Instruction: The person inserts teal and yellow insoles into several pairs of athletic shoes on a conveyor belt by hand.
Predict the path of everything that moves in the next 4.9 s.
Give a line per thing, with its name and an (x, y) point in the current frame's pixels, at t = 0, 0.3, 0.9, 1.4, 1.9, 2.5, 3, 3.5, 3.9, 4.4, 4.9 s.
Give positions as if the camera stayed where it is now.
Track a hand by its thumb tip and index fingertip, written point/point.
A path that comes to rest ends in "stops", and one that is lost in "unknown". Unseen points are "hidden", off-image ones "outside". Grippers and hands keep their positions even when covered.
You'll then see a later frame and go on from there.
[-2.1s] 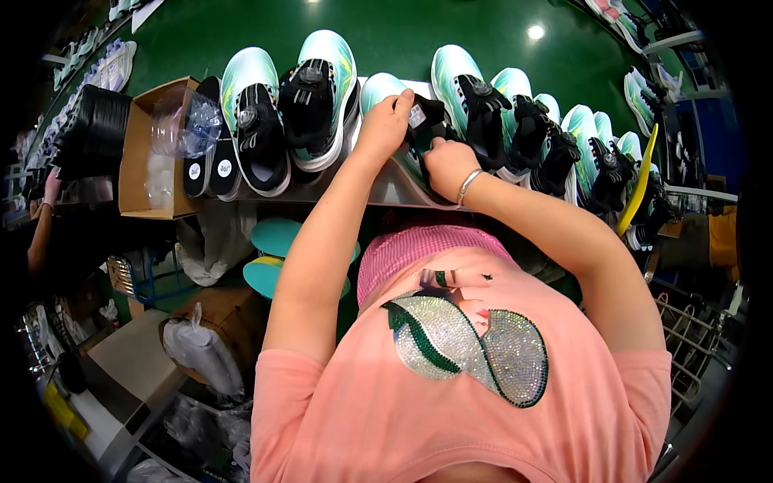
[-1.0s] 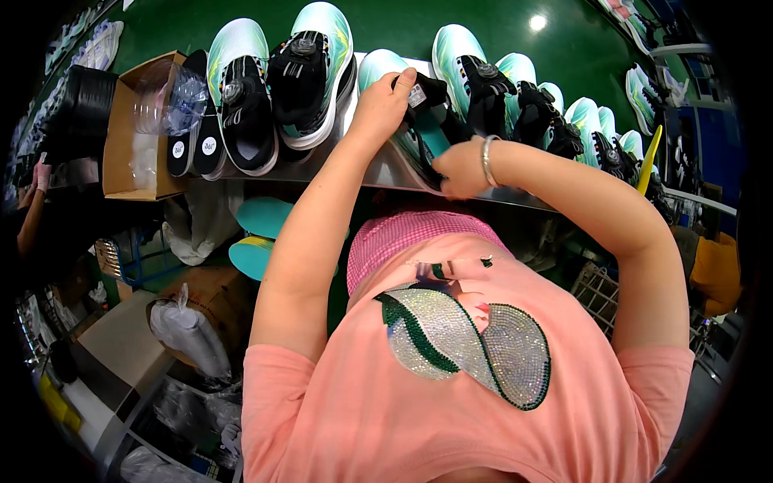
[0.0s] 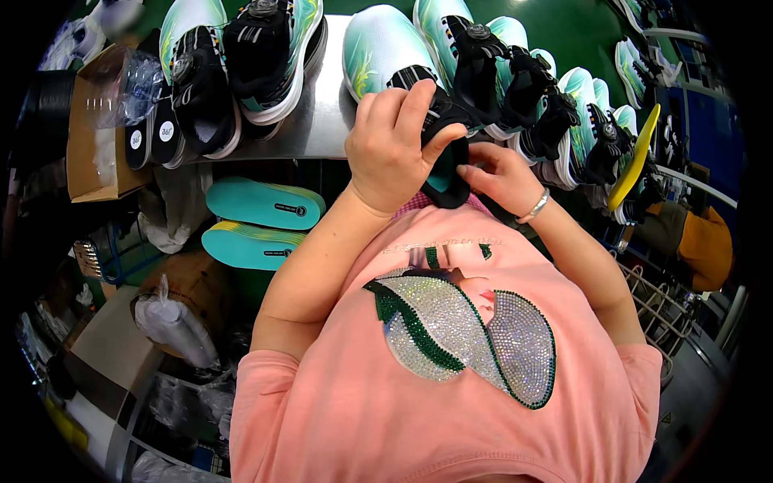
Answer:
mint and black sneaker: (408, 91) (406, 105) (389, 95) (380, 98) (377, 102) (375, 108) (394, 110) (393, 108) (399, 128) (380, 104) (384, 95)
teal and yellow insole: (440, 179) (434, 143) (445, 156) hidden hidden hidden (429, 154) (424, 151) (450, 182) (406, 168) hidden
left hand: (459, 126)/(430, 87) (432, 90)/(411, 67) (424, 130)/(423, 125) (426, 131)/(423, 128) (427, 132)/(424, 131) (429, 140)/(427, 141) (400, 131)/(383, 85) (395, 130)/(388, 91) (369, 162)/(364, 126) (369, 132)/(372, 92) (404, 180)/(362, 134)
right hand: (461, 173)/(460, 156) (462, 142)/(458, 135) (464, 143)/(460, 137) (459, 145)/(461, 141) (451, 149)/(460, 141) (456, 148)/(460, 143) (456, 161)/(461, 163) (440, 187)/(431, 173) (472, 172)/(451, 160) (440, 167)/(420, 163) (385, 149)/(380, 135)

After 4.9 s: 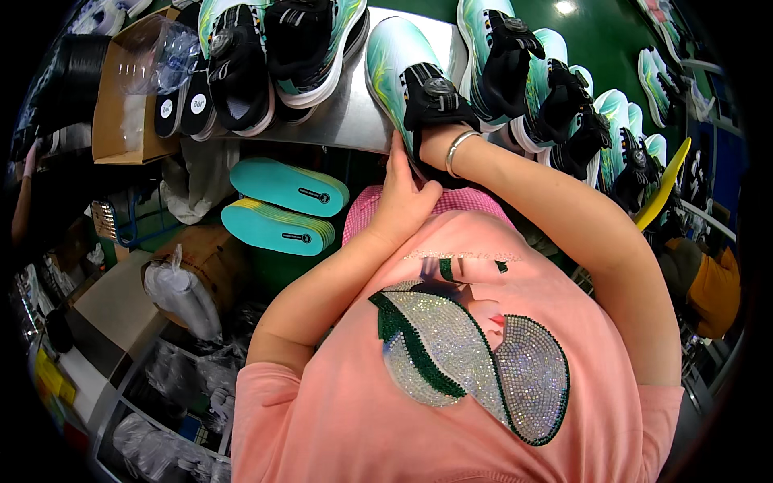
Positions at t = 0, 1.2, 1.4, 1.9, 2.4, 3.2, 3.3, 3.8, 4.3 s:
mint and black sneaker: (419, 92) (430, 107) (424, 101) (394, 126) (392, 124) (392, 114) (390, 113) (387, 68) (405, 55)
teal and yellow insole: hidden (441, 187) (440, 170) hidden hidden (426, 191) (425, 191) (372, 118) (397, 107)
teal and yellow insole: (665, 185) (665, 185) (665, 185) (665, 185) (665, 185) (665, 185) (665, 185) (665, 185) (656, 197)
left hand: (430, 179)/(394, 127) (421, 183)/(402, 144) (427, 207)/(433, 178) (412, 203)/(428, 188) (414, 198)/(430, 183) (398, 199)/(407, 183) (399, 197)/(411, 181) (348, 122)/(372, 102) (489, 137)/(491, 116)
right hand: (415, 146)/(412, 131) (461, 175)/(468, 136) (461, 161)/(464, 126) (454, 186)/(451, 140) (452, 188)/(453, 144) (451, 184)/(453, 143) (449, 185)/(450, 143) (578, 160)/(585, 140) (652, 203)/(666, 212)

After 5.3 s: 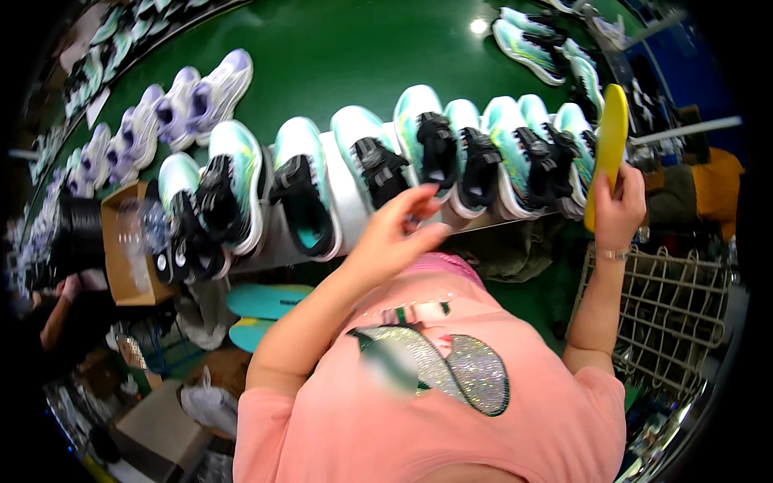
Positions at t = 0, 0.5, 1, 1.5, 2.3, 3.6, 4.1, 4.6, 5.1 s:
mint and black sneaker: (372, 159) (372, 159) (372, 177) (376, 184) stops
teal and yellow insole: (608, 155) (387, 198) (469, 241) (425, 231) (407, 200) (405, 205) (414, 212) (410, 213) (407, 215)
left hand: (441, 234)/(434, 190) (396, 165)/(387, 171) (392, 179)/(386, 138) (383, 163)/(387, 171) (386, 167)/(385, 169) (387, 171)/(389, 171) (387, 171)/(385, 168) (385, 173)/(383, 170) (389, 172)/(389, 173)
right hand: (604, 173)/(610, 173) (417, 244)/(430, 215) (474, 242)/(477, 252) (412, 223)/(420, 220) (423, 222)/(426, 219) (428, 226)/(425, 219) (444, 244)/(447, 235) (422, 179)/(414, 176) (421, 226)/(422, 224)

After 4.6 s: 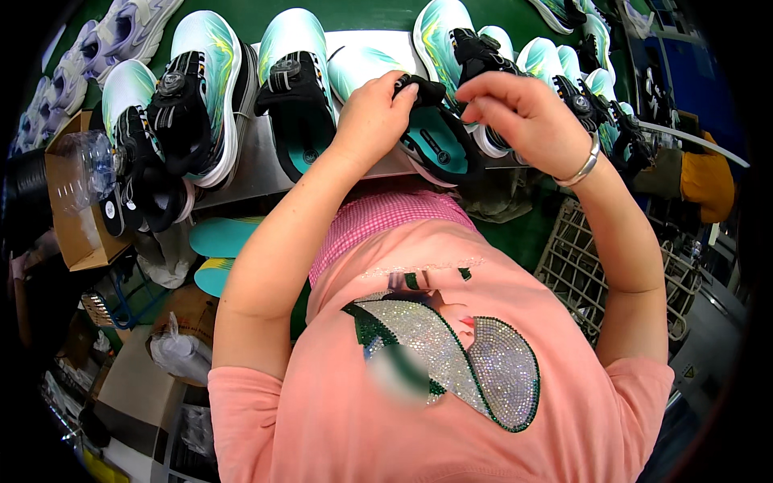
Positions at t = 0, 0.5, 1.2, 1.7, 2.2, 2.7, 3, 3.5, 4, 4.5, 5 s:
teal and yellow insole: (435, 142) (419, 141) (420, 137) (425, 143) (434, 141) (429, 143) (443, 141) (440, 139) (442, 151) stops
left hand: (412, 89)/(406, 84) (418, 89)/(412, 90) (412, 88)/(408, 86) (416, 90)/(409, 88) (424, 93)/(416, 84) (422, 99)/(413, 88) (419, 97)/(410, 86) (417, 102)/(411, 90) (422, 125)/(417, 107) (426, 112)/(419, 98) (423, 135)/(428, 106)
right hand: (479, 109)/(464, 101) (435, 156)/(434, 154) (441, 147)/(437, 147) (450, 160)/(452, 142) (456, 131)/(456, 129) (450, 138)/(448, 134) (479, 154)/(476, 136) (475, 183)/(472, 174) (515, 148)/(512, 142) (463, 155)/(456, 129) (455, 147)/(459, 144)

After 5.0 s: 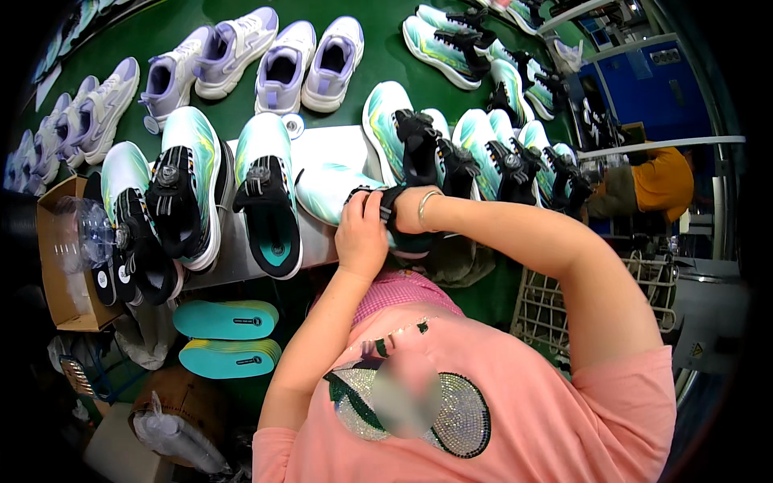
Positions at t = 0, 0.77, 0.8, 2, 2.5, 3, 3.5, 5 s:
mint and black sneaker: (362, 205) (363, 218) (362, 216) (373, 184) (339, 158) (339, 158) (364, 177) (344, 169)
teal and yellow insole: (392, 232) (387, 235) (390, 233) (461, 149) (404, 178) (396, 202) (476, 226) (376, 196)
left hand: (375, 219)/(376, 193) (354, 172)/(350, 180) (353, 167)/(347, 179) (358, 139)/(338, 129) (415, 191)/(414, 180) (409, 175)/(399, 155) (383, 173)/(359, 135) (359, 153)/(351, 149)
right hand: (405, 225)/(409, 222) (401, 242)/(406, 246) (403, 246)/(405, 246) (497, 211)/(483, 215) (437, 242)/(458, 197) (414, 240)/(415, 224) (484, 226)/(491, 245) (390, 222)/(393, 199)

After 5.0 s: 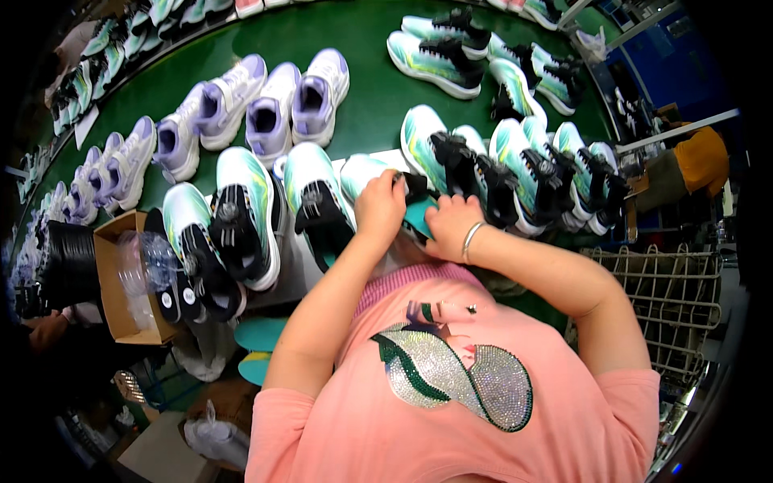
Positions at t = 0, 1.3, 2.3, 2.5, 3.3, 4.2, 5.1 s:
mint and black sneaker: (389, 196) (394, 203) (405, 204) (402, 205) (400, 201) (385, 216) (385, 216)
teal and yellow insole: (420, 217) (422, 231) (434, 230) (432, 231) (434, 225) stops
pair of purple and white sneakers: (297, 106) (297, 106) (297, 106) (297, 106) (297, 106) (262, 121) (247, 130)
pair of mint and black sneakers: (440, 53) (440, 53) (440, 53) (440, 53) (440, 53) (395, 74) (519, 72)
left hand: (401, 180)/(394, 175) (408, 191)/(400, 184) (408, 186)/(401, 177) (407, 186)/(400, 177) (423, 191)/(410, 176) (270, 163)/(259, 149) (256, 171)/(245, 156)
right hand: (435, 242)/(437, 219) (446, 245)/(444, 240) (460, 264)/(456, 247) (470, 259)/(458, 248) (501, 126)/(496, 123) (412, 82)/(410, 83) (533, 79)/(538, 79)

